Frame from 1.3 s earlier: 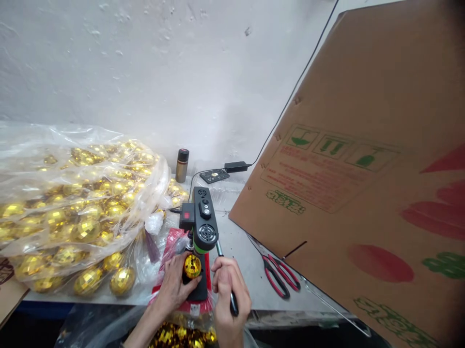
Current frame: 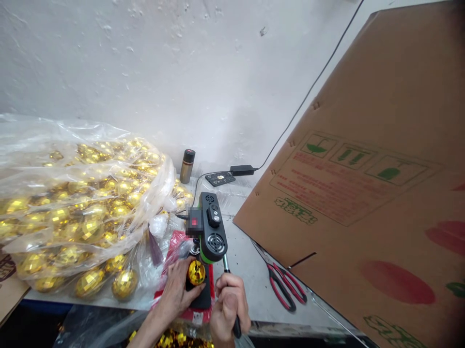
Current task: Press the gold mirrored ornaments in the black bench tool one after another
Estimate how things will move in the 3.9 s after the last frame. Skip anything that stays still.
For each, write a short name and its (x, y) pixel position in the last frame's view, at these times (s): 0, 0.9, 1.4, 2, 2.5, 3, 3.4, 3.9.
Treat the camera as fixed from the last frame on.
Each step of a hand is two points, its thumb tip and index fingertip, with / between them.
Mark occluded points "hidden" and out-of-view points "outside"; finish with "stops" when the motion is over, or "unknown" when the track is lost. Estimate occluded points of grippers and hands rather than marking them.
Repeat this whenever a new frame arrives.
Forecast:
gold mirrored ball ornament: (196, 273) (192, 306) hidden hidden hidden hidden hidden hidden
gold mirrored ball ornament: hidden hidden hidden (172, 246) (190, 267) (193, 273) (190, 267) (190, 265)
black-handled bench press lever: (232, 304) (241, 301) (235, 301) (239, 300) (241, 296) (241, 300) (243, 295) (243, 296)
left hand: (198, 283)/(196, 262) (190, 314)/(193, 288) unknown
right hand: (229, 290)/(216, 304) (237, 279)/(223, 299) (230, 283)/(214, 302) (233, 277)/(219, 300) (236, 271)/(222, 294) (234, 276)/(220, 294) (238, 270)/(222, 291) (238, 269)/(222, 284)

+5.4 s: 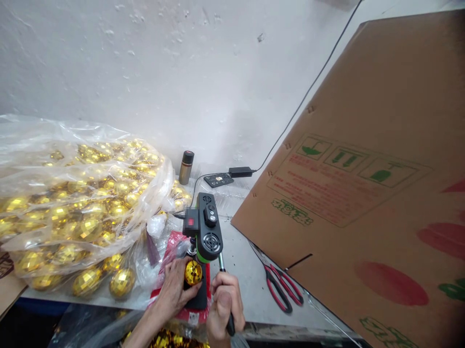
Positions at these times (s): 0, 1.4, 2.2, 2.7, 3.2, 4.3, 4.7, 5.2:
gold mirrored ball ornament: (193, 273) (194, 320) hidden hidden hidden hidden hidden hidden
gold mirrored ball ornament: hidden hidden hidden (176, 259) (187, 270) (183, 265) (189, 267) (190, 273)
black-handled bench press lever: (227, 304) (233, 301) (236, 296) (238, 292) (235, 294) (237, 293) (238, 291) (238, 295)
left hand: (195, 283)/(193, 261) (188, 318)/(189, 286) unknown
right hand: (223, 290)/(209, 300) (229, 276)/(213, 291) unknown

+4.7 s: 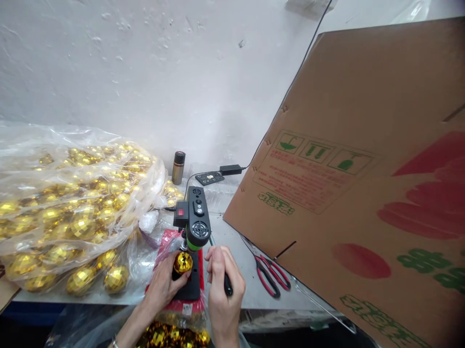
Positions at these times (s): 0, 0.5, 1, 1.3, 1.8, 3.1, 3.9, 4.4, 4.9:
black-handled bench press lever: (223, 273) (223, 276) (220, 283) (216, 289) (216, 289) (212, 289) (218, 282) stops
left hand: (186, 269)/(182, 253) (185, 278)/(184, 259) (186, 275)/(187, 257) (187, 276)/(188, 259) (187, 277)/(187, 258) (187, 278)/(188, 257) (172, 235)/(173, 230) unknown
right hand: (218, 251)/(205, 270) (217, 255)/(204, 271) (214, 267)/(201, 281) (213, 274)/(199, 285) (213, 276)/(199, 287) (207, 282)/(196, 292) (217, 263)/(201, 278) unknown

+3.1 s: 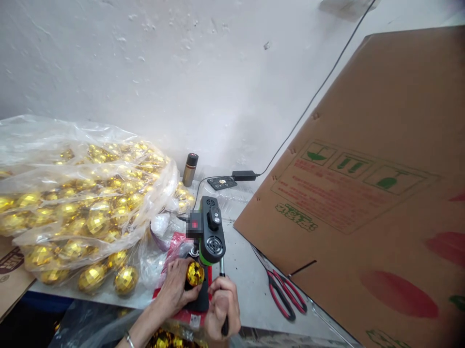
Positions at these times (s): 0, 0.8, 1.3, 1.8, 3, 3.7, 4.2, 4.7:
gold mirrored ball ornament: hidden hidden hidden (177, 227) hidden (193, 274) stops
black-handled bench press lever: (224, 306) (234, 302) (234, 302) (235, 302) (241, 296) (230, 306) stops
left hand: (193, 286)/(195, 264) (180, 240)/(181, 234) unknown
right hand: (219, 298)/(206, 307) (233, 281)/(214, 295) unknown

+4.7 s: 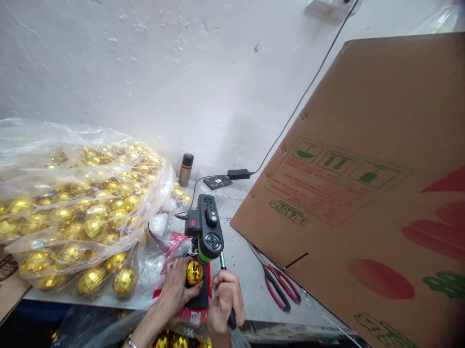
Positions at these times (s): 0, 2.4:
large clear plastic bag of gold ornaments: (87, 205) (71, 208)
left hand: (194, 282)/(194, 262) (160, 221)/(164, 214)
right hand: (225, 286)/(210, 295) (229, 276)/(216, 280)

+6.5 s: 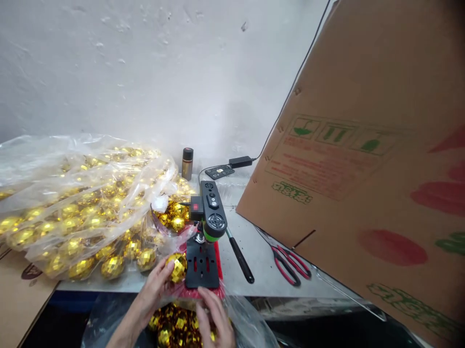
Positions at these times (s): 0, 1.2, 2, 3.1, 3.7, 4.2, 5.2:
gold mirrored ball ornament: (177, 267) (201, 259) (205, 264) (206, 262) (206, 259) (200, 293) hidden
black-handled bench press lever: (240, 259) (240, 259) (238, 278) (237, 279) (228, 278) (238, 271) (244, 258)
left hand: (174, 260)/(180, 256) (205, 266)/(203, 249) (208, 270)/(206, 256) (209, 270)/(207, 254) (208, 267)/(207, 250) (202, 291)/(192, 257) (184, 246)/(183, 241)

